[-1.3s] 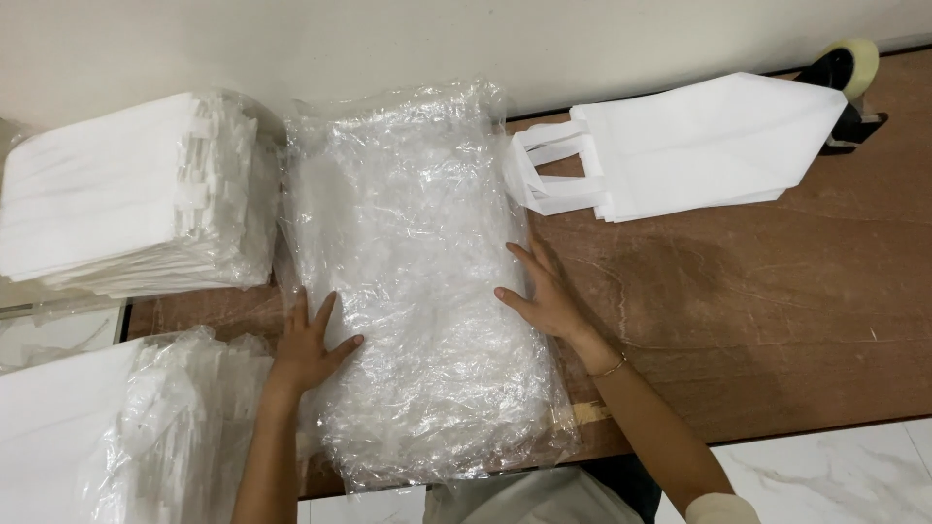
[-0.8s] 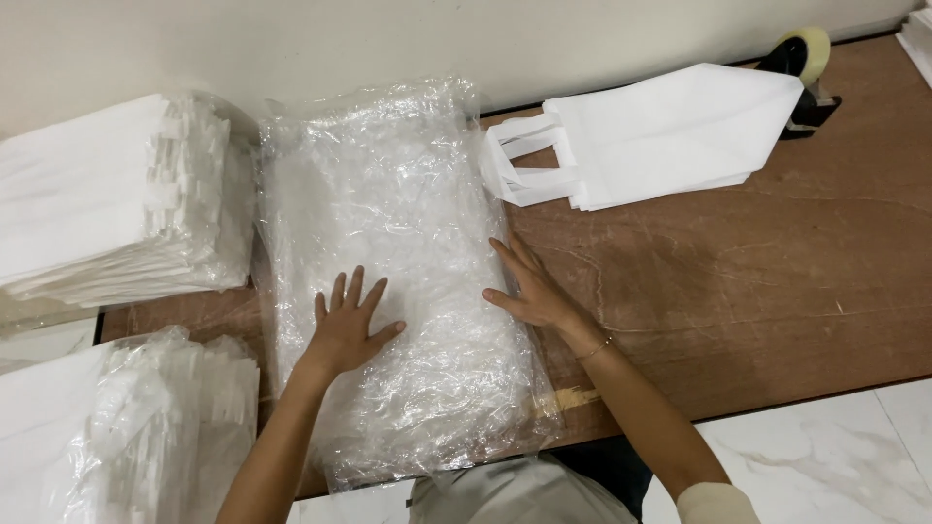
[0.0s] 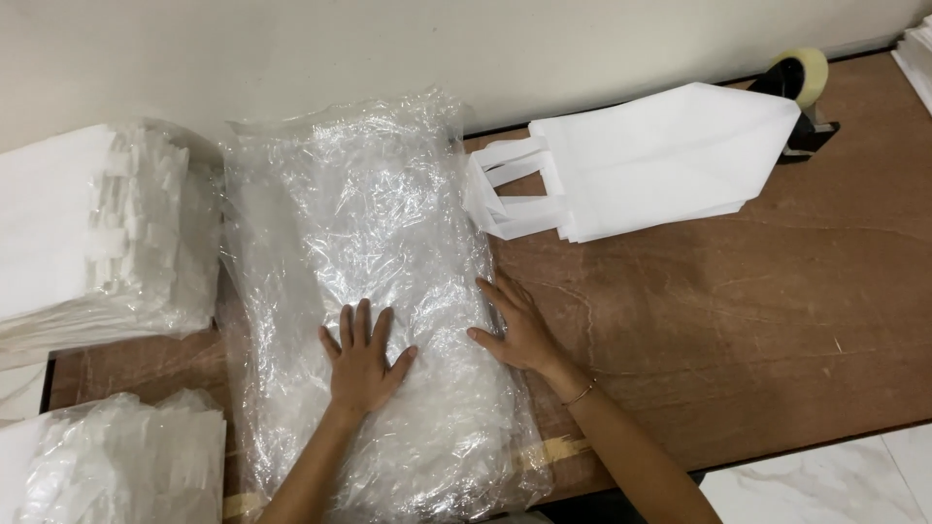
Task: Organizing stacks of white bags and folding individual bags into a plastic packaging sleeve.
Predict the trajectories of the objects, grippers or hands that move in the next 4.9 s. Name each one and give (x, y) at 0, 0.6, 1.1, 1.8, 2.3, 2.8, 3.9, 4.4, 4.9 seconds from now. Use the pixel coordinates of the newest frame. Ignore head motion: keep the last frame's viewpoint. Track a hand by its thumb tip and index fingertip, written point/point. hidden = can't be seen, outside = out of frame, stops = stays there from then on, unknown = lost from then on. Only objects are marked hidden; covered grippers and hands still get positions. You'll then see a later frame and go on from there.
left hand: (416, 348)/(389, 309) (406, 345)/(380, 301) (407, 344)/(378, 309) (664, 203)/(640, 174) (645, 220)/(633, 192) (650, 230)/(638, 205) (630, 216)/(591, 207) (612, 216)/(591, 212) (642, 220)/(627, 220)
right hand: (473, 336)/(477, 283) (474, 319)/(475, 275) (485, 291)/(491, 252) (727, 201)/(728, 174) (727, 206)/(734, 183) (740, 222)/(745, 197) (749, 206)/(784, 167) (744, 181)/(785, 156) (698, 171)/(753, 158)

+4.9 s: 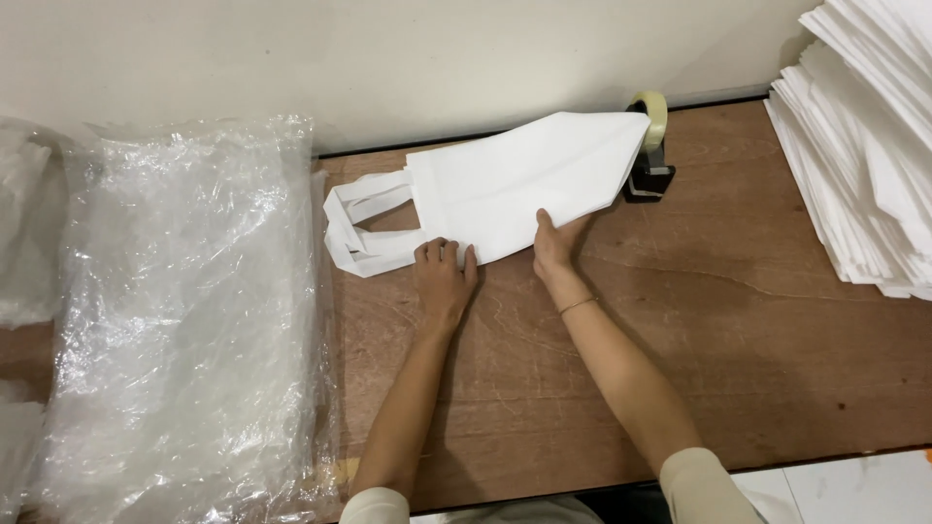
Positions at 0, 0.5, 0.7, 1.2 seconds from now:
small stack of white handled bags: (507, 186) (533, 193) (508, 233) (501, 245)
left hand: (468, 247)/(457, 246) (454, 206)/(427, 201) (466, 245)/(436, 238) (461, 262)/(429, 239)
right hand: (533, 204)/(589, 194) (594, 161)/(607, 116) (553, 192)/(591, 169) (555, 247)/(565, 221)

